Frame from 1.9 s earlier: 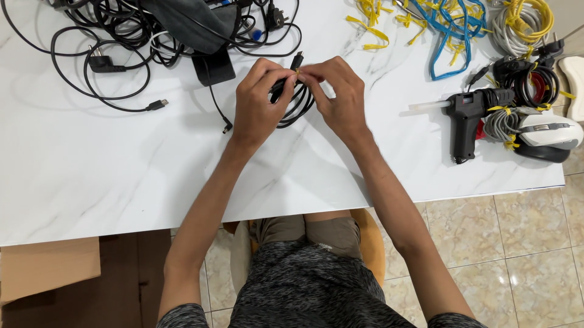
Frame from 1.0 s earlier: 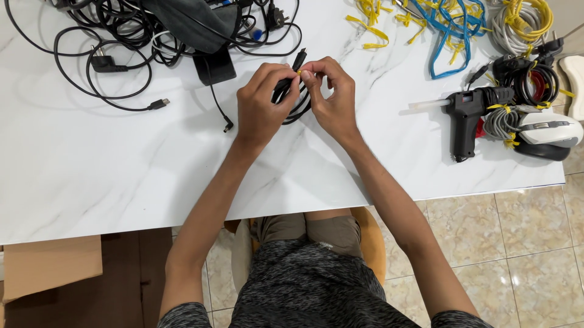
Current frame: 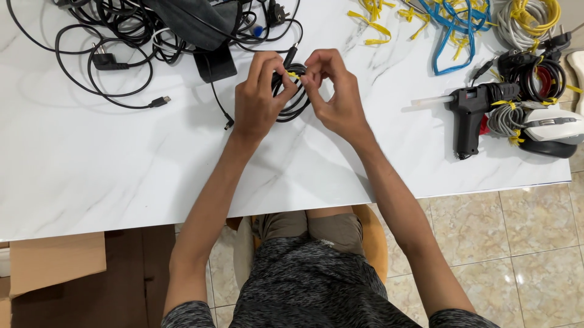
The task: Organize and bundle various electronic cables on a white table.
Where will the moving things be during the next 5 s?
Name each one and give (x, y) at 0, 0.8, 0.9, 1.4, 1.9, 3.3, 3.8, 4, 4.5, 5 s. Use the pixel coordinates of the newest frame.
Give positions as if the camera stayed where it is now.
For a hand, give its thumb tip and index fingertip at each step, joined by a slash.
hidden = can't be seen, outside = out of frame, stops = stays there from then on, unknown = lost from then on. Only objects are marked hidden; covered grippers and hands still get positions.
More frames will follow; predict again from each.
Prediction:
coiled black cable: (289, 92) (296, 99) (296, 102) (295, 105) (289, 75) (292, 66) (287, 54) (269, 47) (265, 47) (286, 55)
yellow tie: (293, 76) (305, 78) (305, 80) (304, 86) (277, 48) (281, 44) (277, 42) (266, 13) (245, 36) (271, 45)
yellow tie: (381, 30) (381, 30) (381, 30) (381, 30) (381, 30) (381, 30) (386, 22) (363, 28) (347, 43) (319, 60)
left hand: (288, 74)/(279, 70) (305, 85)/(303, 76) (303, 87)/(304, 79) (301, 90)/(302, 85) (262, 52)/(269, 41) (303, 92)/(289, 86) (299, 77)/(288, 75) (271, 63)/(272, 65) (285, 72)/(277, 60) (299, 79)/(296, 56)
right hand: (302, 78)/(309, 62) (315, 71)/(316, 70) (316, 72)/(317, 70) (319, 78)/(322, 76) (307, 62)/(296, 64) (373, 43)/(378, 14) (377, 23)/(376, 29) (355, 33)/(352, 37) (340, 41)/(341, 38) (314, 55)/(308, 60)

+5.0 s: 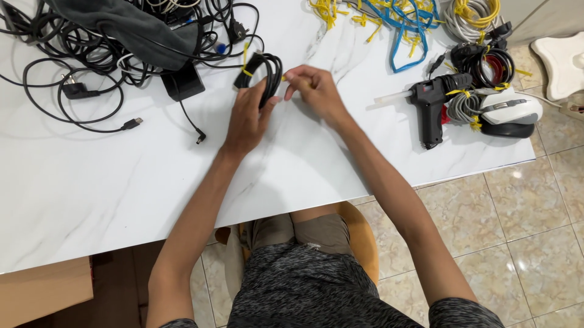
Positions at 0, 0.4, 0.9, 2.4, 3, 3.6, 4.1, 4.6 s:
coiled black cable: (262, 77) (262, 77) (276, 79) (278, 126) (283, 129) (278, 126) (269, 118) (271, 116)
yellow tie: (246, 70) (237, 68) (252, 68) hidden (270, 148) (263, 146) (262, 140) (269, 140)
yellow tie: (288, 78) (285, 97) (292, 87) (290, 108) (286, 104) (283, 97) (269, 98) (270, 88)
left hand: (276, 98)/(271, 78) (275, 102)/(272, 78) (293, 108)/(281, 80) (282, 100)/(283, 101) (287, 112)/(290, 102) (282, 96)/(279, 98) (273, 88)/(268, 88) (272, 90)/(272, 95)
right hand: (289, 75)/(284, 80) (287, 80)/(286, 100) (298, 69)/(294, 90) (294, 93)/(286, 111) (286, 111)/(277, 113) (296, 95)/(298, 97) (274, 113)/(275, 110) (282, 94)/(278, 93)

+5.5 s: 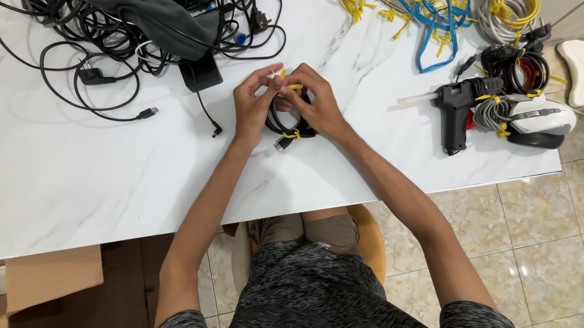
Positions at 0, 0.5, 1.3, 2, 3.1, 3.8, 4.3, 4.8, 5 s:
coiled black cable: (290, 112) (286, 113) (296, 119) (300, 118) (298, 110) (292, 115) (293, 117) (293, 107) (289, 100)
yellow tie: (295, 134) (296, 136) (299, 141) (295, 141) (303, 132) (290, 138) (282, 137) (265, 110) (258, 99)
yellow tie: (287, 83) (287, 86) (292, 96) (296, 88) (291, 85) (287, 86) (291, 81) (298, 67) (300, 60)
left hand: (280, 75)/(283, 66) (277, 88)/(279, 87) (288, 89)/(283, 90) (294, 88)/(287, 83) (282, 88)/(282, 97) (290, 84)/(277, 78) (294, 76)/(280, 70) (300, 81)/(297, 72) (305, 87)/(294, 80)
right hand: (282, 89)/(281, 84) (292, 79)/(292, 83) (293, 90)/(287, 83) (297, 83)/(292, 89) (307, 69)/(302, 72) (304, 79)/(303, 78) (293, 80)/(287, 77) (295, 77)/(294, 75) (300, 67)/(296, 69)

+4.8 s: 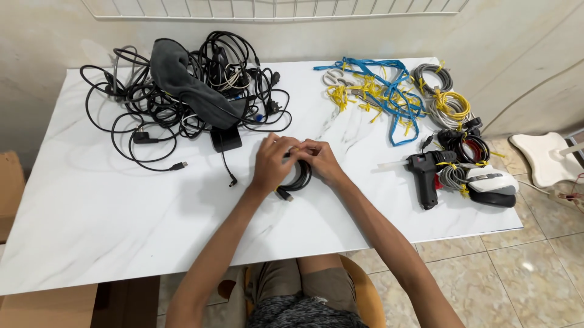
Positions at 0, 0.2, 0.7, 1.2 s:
coiled black cable: (294, 173) (291, 168) (272, 154) (274, 149)
yellow tie: (272, 176) (267, 167) (254, 146) (260, 141)
left hand: (300, 153)/(297, 146) (303, 157)/(295, 152) (298, 166)/(294, 155) (291, 166)/(295, 153)

